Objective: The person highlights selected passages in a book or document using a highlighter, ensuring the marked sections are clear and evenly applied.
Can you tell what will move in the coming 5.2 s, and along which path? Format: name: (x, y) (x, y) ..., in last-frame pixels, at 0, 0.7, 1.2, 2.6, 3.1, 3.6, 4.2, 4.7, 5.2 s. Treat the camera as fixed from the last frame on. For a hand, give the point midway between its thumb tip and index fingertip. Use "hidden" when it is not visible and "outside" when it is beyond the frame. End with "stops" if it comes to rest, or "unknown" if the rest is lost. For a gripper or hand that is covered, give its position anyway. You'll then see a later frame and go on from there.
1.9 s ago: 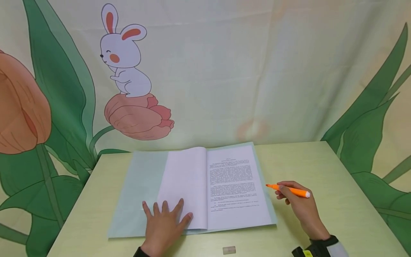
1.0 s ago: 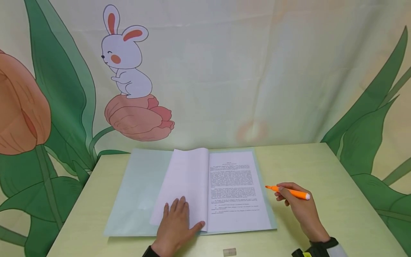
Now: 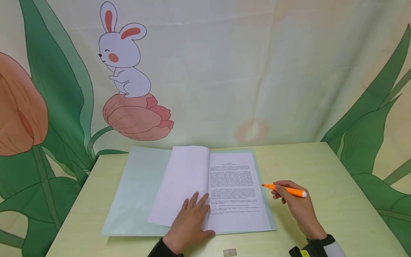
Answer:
orange highlighter: (284, 190) (271, 175) (256, 161) (229, 157) (226, 162) stops
right hand: (262, 177) (250, 166) (238, 155) (216, 152) (214, 157) stops

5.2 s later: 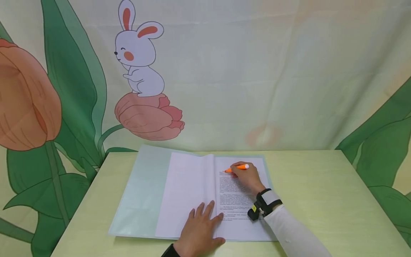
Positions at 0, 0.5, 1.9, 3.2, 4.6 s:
orange highlighter: (237, 168) (239, 169) (244, 169) (251, 169) (258, 169)
right hand: (224, 163) (226, 163) (231, 163) (237, 163) (243, 163)

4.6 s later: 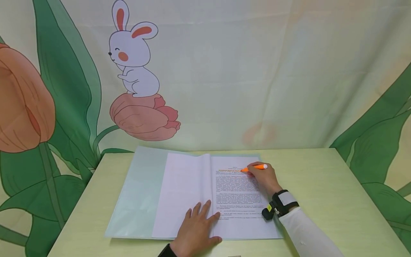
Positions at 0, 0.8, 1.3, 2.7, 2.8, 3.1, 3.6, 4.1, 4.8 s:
orange highlighter: (254, 168) (258, 168) (260, 169) (268, 169) (268, 169) (269, 169) (272, 167) (268, 162) (250, 159)
right hand: (239, 163) (243, 162) (244, 163) (252, 163) (252, 163) (253, 163) (255, 161) (251, 156) (235, 154)

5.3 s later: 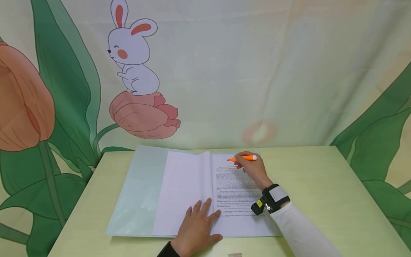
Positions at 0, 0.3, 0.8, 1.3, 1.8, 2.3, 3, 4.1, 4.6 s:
orange highlighter: (242, 158) (237, 161) (231, 163) (230, 165) (230, 166) (229, 166) (229, 167) (234, 167) (237, 167)
right hand: (228, 154) (223, 155) (219, 158) (218, 159) (217, 160) (216, 161) (217, 161) (222, 162) (223, 162)

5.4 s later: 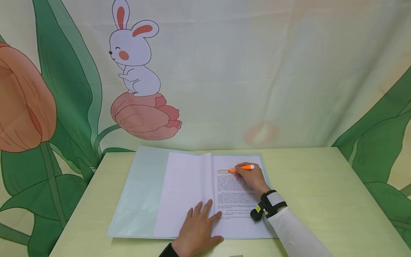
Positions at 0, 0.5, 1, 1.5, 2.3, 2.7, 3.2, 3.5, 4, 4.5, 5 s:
orange highlighter: (241, 168) (243, 168) (246, 169) (248, 169) (252, 169) (254, 169) (256, 169) (258, 169) (260, 169) (262, 169) (266, 169)
right hand: (228, 163) (230, 163) (232, 163) (234, 163) (237, 164) (239, 164) (241, 164) (243, 164) (245, 164) (247, 164) (250, 164)

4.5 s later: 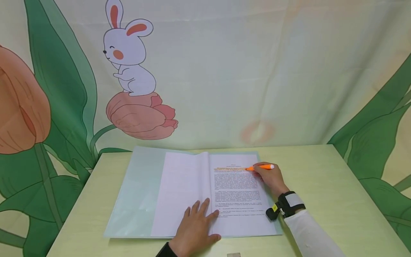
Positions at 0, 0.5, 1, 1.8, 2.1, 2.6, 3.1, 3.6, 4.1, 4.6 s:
orange highlighter: (259, 168) (263, 168) (266, 168) (270, 168) (270, 169) (271, 165) (270, 164) (265, 167) (253, 178) (245, 189)
right hand: (244, 162) (247, 162) (250, 162) (253, 163) (253, 162) (253, 159) (252, 157) (247, 159) (237, 170) (229, 181)

